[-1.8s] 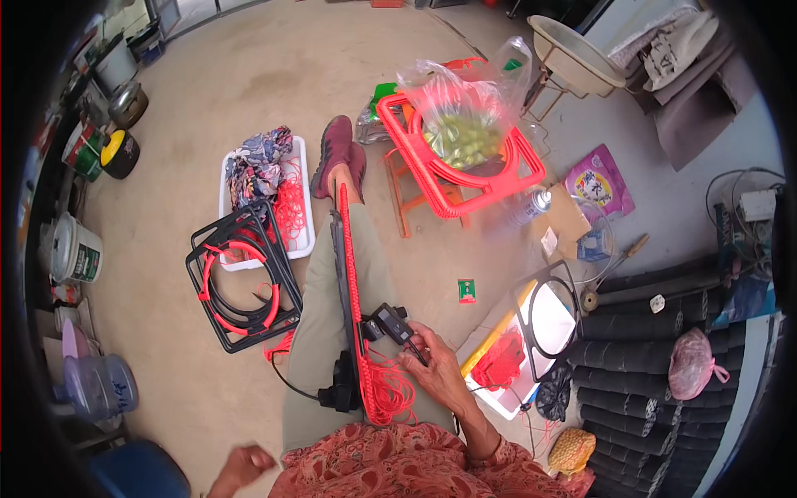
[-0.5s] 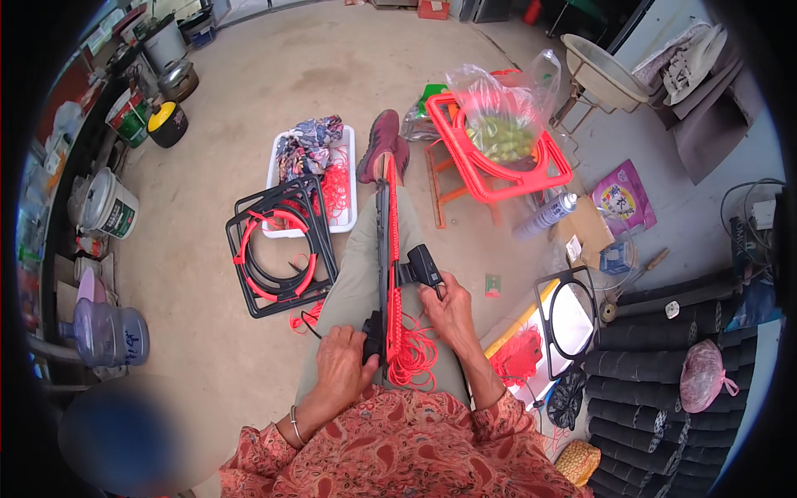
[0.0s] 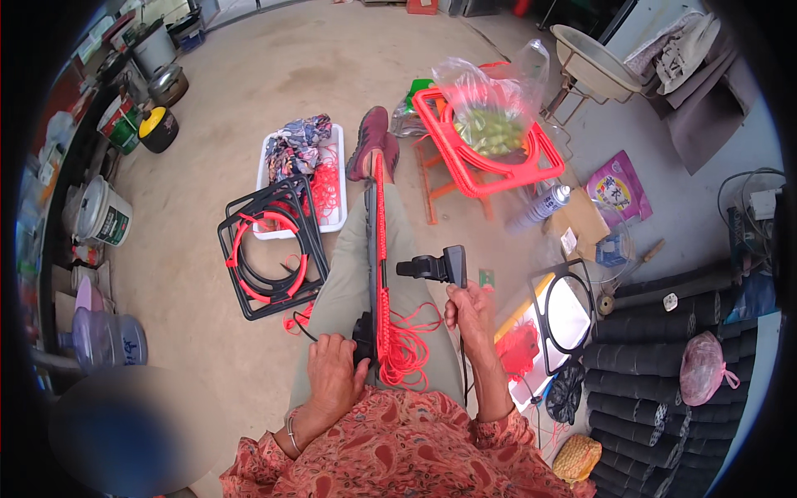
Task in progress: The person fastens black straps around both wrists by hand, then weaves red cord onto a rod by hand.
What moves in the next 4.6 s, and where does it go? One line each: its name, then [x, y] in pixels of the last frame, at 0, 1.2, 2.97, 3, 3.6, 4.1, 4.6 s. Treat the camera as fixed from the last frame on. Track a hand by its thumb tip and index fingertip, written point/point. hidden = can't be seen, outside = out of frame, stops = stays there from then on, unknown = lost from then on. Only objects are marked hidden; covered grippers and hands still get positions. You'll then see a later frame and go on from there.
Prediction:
black wrist strap with camera: [364, 339] [320, 338] [321, 383] [324, 378] [336, 344] [282, 279] [251, 298]
black wrist strap with camera: [438, 266] [412, 278] hidden hidden hidden [379, 311] [379, 311]
left hand: [364, 365]/[354, 347] [308, 338]/[305, 338] [281, 368]/[326, 359] [286, 365]/[332, 354] [340, 344]/[363, 326] [277, 286]/[288, 230] [222, 283]/[243, 223]
right hand: [450, 288]/[448, 288] [427, 303]/[434, 291] [319, 336]/[290, 327] [320, 332]/[292, 323] [315, 313]/[302, 300] [276, 324]/[281, 280] [274, 343]/[274, 326]

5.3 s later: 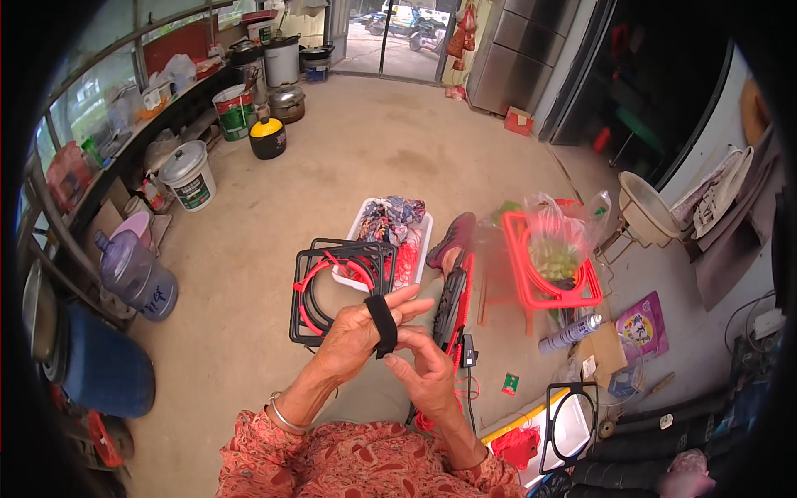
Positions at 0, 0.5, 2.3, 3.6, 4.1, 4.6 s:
black wrist strap with camera: [382, 326] [385, 331] [306, 362] [307, 365] [304, 393] [326, 404]
left hand: [396, 310]/[412, 288] [389, 304]/[405, 271] [383, 220]/[375, 205] [399, 255]/[402, 266] [415, 323]/[410, 325] [412, 364]/[411, 360]
right hand: [384, 360]/[391, 335] [382, 355]/[396, 341] [319, 382]/[317, 370] [338, 390]/[316, 372] [325, 410]/[314, 395] [326, 395]/[323, 376]

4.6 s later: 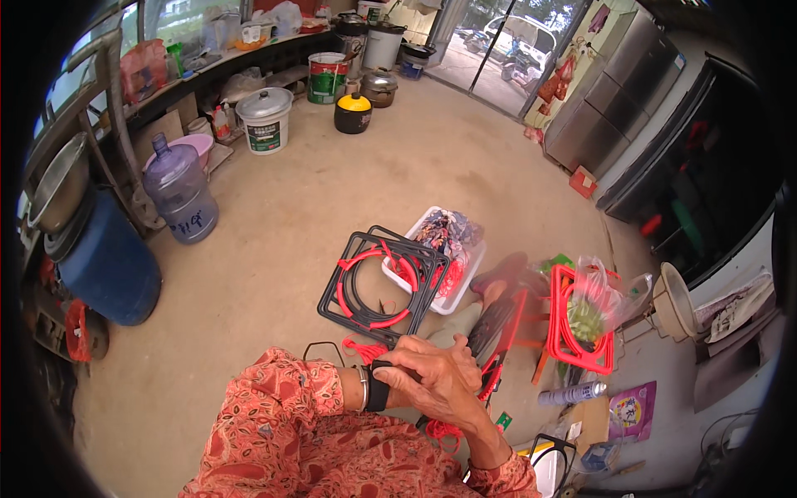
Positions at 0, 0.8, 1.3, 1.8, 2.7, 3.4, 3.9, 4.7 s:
black wrist strap with camera: [377, 386] [313, 386] [315, 402] [385, 402] [420, 399] [420, 400] [423, 404] [428, 423]
black wrist strap with camera: hidden [505, 373] [485, 377] [522, 399] [515, 412] [526, 407] [533, 400] [538, 417]
left hand: [438, 372]/[438, 368] [423, 382]/[428, 371] [423, 382]/[424, 382] [504, 398]/[517, 374] [523, 418]/[524, 414] [527, 418]/[516, 419] [532, 401]/[522, 406] [531, 426]/[524, 426]
right hand: [382, 377]/[383, 358] [519, 371]/[535, 354] [481, 381]/[495, 374] [533, 410]/[537, 397] [528, 411]/[508, 406] [537, 408]/[526, 412] [536, 441]/[536, 430] [519, 423]/[525, 411]

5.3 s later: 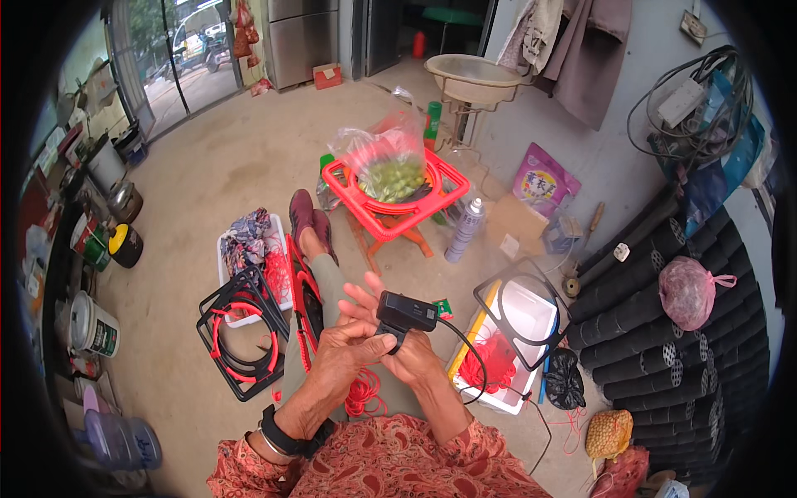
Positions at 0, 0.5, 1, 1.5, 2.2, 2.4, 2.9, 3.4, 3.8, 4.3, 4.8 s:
black wrist strap with camera: [290, 438] [298, 439] [289, 434] [306, 450] [313, 459] [298, 453] [303, 455] [308, 447] [311, 447] [302, 441] [290, 433]
black wrist strap with camera: [402, 316] [393, 300] [391, 309] [427, 350] [451, 377] [449, 385] [452, 389] [444, 391] [440, 402] [440, 413] [452, 430]
left hand: [391, 339]/[389, 345] [383, 324]/[377, 320] [378, 326]/[380, 331] [412, 365]/[410, 372] [433, 388]/[427, 387] [427, 398]/[420, 388] [405, 407]/[408, 384] [422, 398]/[434, 378] [418, 395]/[432, 387] [421, 409]/[441, 400] [423, 429]/[441, 411]
right hand: [379, 319]/[366, 278] [375, 301]/[383, 259] [369, 308]/[379, 263] [383, 258]/[381, 247] [374, 242]/[374, 226] [368, 255]/[361, 245] [346, 266]/[336, 257] [307, 288]/[296, 284] [254, 344]/[243, 348] [224, 431]/[219, 426] outside

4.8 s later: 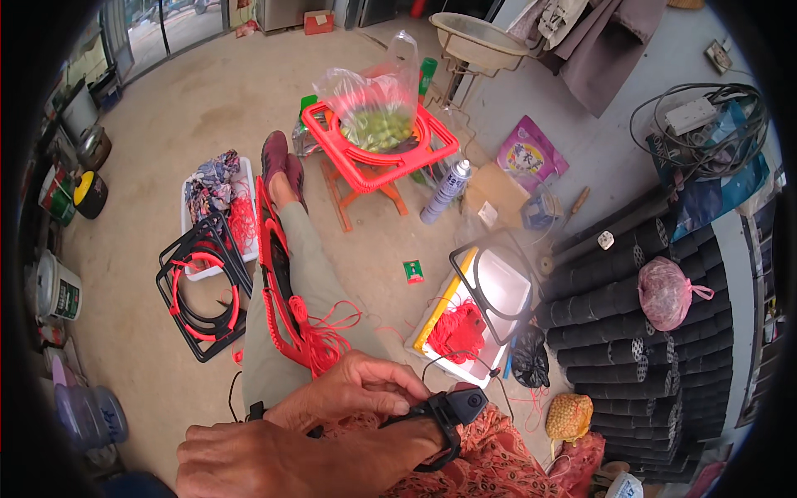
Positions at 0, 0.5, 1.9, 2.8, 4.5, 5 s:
black wrist strap with camera: [257, 412] hidden hidden [226, 448] [294, 424] [289, 418]
black wrist strap with camera: [448, 416] [465, 415] [459, 384] [433, 336] [451, 358] [442, 347]
left hand: [406, 408]/[425, 388] [413, 418]/[439, 398] [424, 387]/[432, 378] [369, 413]/[376, 407] [434, 373]/[441, 350] [425, 363]/[431, 343]
right hand: outside outside [229, 455]/[222, 447] [232, 282]/[233, 282] [419, 149]/[411, 138] [372, 181]/[364, 175]

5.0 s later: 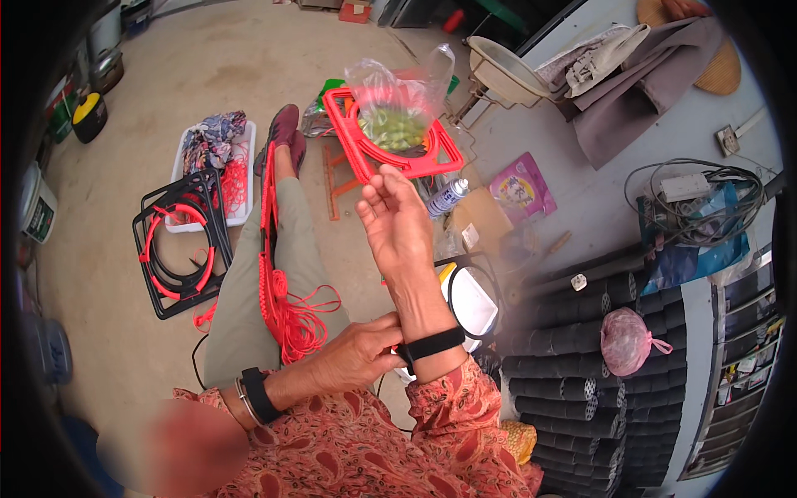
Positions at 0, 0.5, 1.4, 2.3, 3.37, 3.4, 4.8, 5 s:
black wrist strap with camera: [258, 396] [244, 398] [220, 416] [233, 400] [223, 399] [221, 398] [216, 434] [216, 432]
black wrist strap with camera: [427, 347] [415, 341] [367, 386] [371, 373] [370, 372] [370, 371] [392, 366] [387, 370]
left hand: [406, 361]/[415, 342] [401, 362]/[392, 345] [353, 401]/[354, 386] [347, 391]/[363, 379] [346, 392]/[358, 382] [346, 392]/[358, 381] [367, 420]/[389, 409] [371, 425]/[390, 415]
right hand: [391, 176]/[385, 169] [359, 204]/[351, 200] [341, 271]/[338, 267] [331, 272]/[328, 268] [305, 283]/[303, 278] [304, 285]/[303, 278] [290, 267]/[292, 259] [288, 270]/[288, 261]

